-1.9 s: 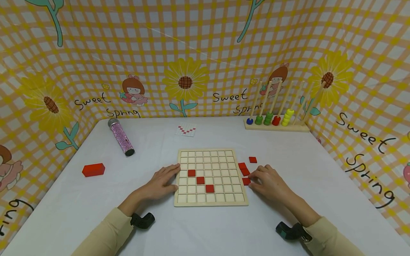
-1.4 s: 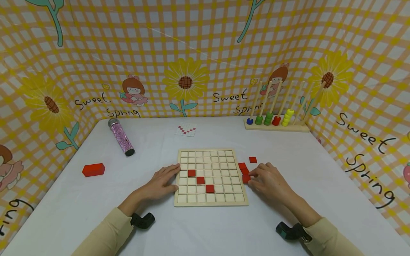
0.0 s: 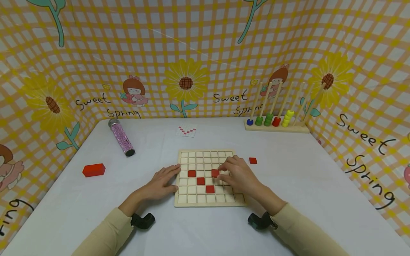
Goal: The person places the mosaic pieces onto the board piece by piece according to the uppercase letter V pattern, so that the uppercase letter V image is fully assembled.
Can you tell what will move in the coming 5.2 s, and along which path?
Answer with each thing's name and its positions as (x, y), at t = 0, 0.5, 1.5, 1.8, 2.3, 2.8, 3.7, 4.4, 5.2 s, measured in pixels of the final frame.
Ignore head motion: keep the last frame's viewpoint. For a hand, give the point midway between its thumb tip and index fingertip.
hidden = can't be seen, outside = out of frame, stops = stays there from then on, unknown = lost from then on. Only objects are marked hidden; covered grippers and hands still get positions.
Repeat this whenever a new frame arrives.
red square mosaic tile: (215, 174) (205, 172) (193, 170) (190, 170) (187, 170) (186, 167) stops
right hand: (229, 174) (219, 173) (206, 170) (204, 169) (201, 169) (200, 167) stops

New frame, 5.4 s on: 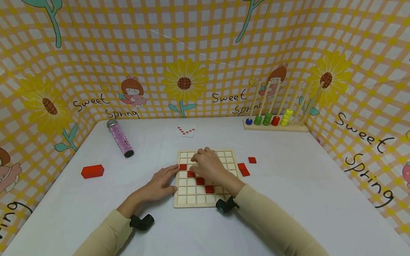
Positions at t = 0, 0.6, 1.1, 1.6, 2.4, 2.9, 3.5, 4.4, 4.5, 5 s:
red square mosaic tile: (245, 173) (245, 173) (245, 173) (245, 173) (244, 171) (247, 170) (250, 169) (252, 167) (251, 167) (248, 167)
right hand: (203, 165) (220, 168) (235, 169) (247, 170) (254, 169) (257, 169) (262, 169) stops

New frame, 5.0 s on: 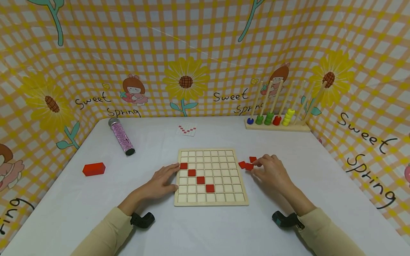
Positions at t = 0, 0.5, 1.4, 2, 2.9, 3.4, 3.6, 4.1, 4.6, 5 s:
red square mosaic tile: (249, 166) (244, 169) (233, 171) (229, 172) (221, 178) (218, 179) stops
right hand: (264, 167) (258, 170) (247, 171) (242, 172) (235, 176) (232, 178) (232, 178) (231, 178) (233, 176) (238, 172)

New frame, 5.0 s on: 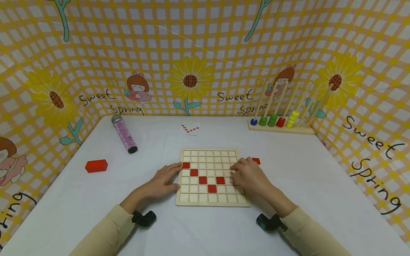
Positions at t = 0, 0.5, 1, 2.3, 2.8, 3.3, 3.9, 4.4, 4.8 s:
red square mosaic tile: (247, 165) (247, 165) (246, 166) (245, 167) (247, 167) (246, 165) (242, 166) (239, 166) (235, 168)
right hand: (241, 173) (249, 168) (258, 166) (258, 166) (260, 168) (259, 166) (255, 166) (252, 166) (248, 168)

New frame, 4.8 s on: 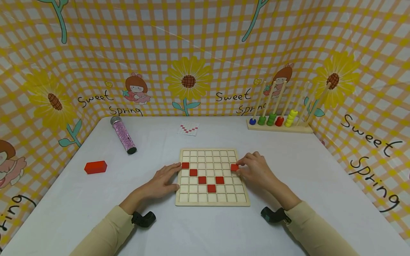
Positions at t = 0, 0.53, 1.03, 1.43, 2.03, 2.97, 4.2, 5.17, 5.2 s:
red square mosaic tile: (234, 168) (231, 169) (228, 171) stops
right hand: (247, 167) (243, 169) (241, 170) (240, 171) (240, 171) (247, 166) (262, 160) stops

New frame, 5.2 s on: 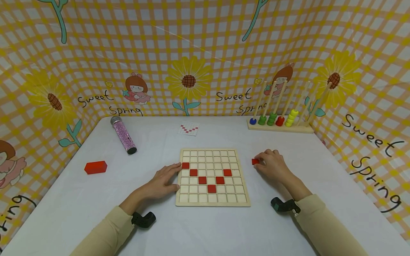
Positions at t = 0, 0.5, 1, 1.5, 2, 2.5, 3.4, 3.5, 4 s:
red square mosaic tile: (255, 161) (254, 162) (252, 162) (246, 163) (241, 164) (237, 165) (234, 165) (234, 165) hidden
right hand: (265, 162) (265, 163) (263, 162) (256, 163) (251, 164) (248, 164) stops

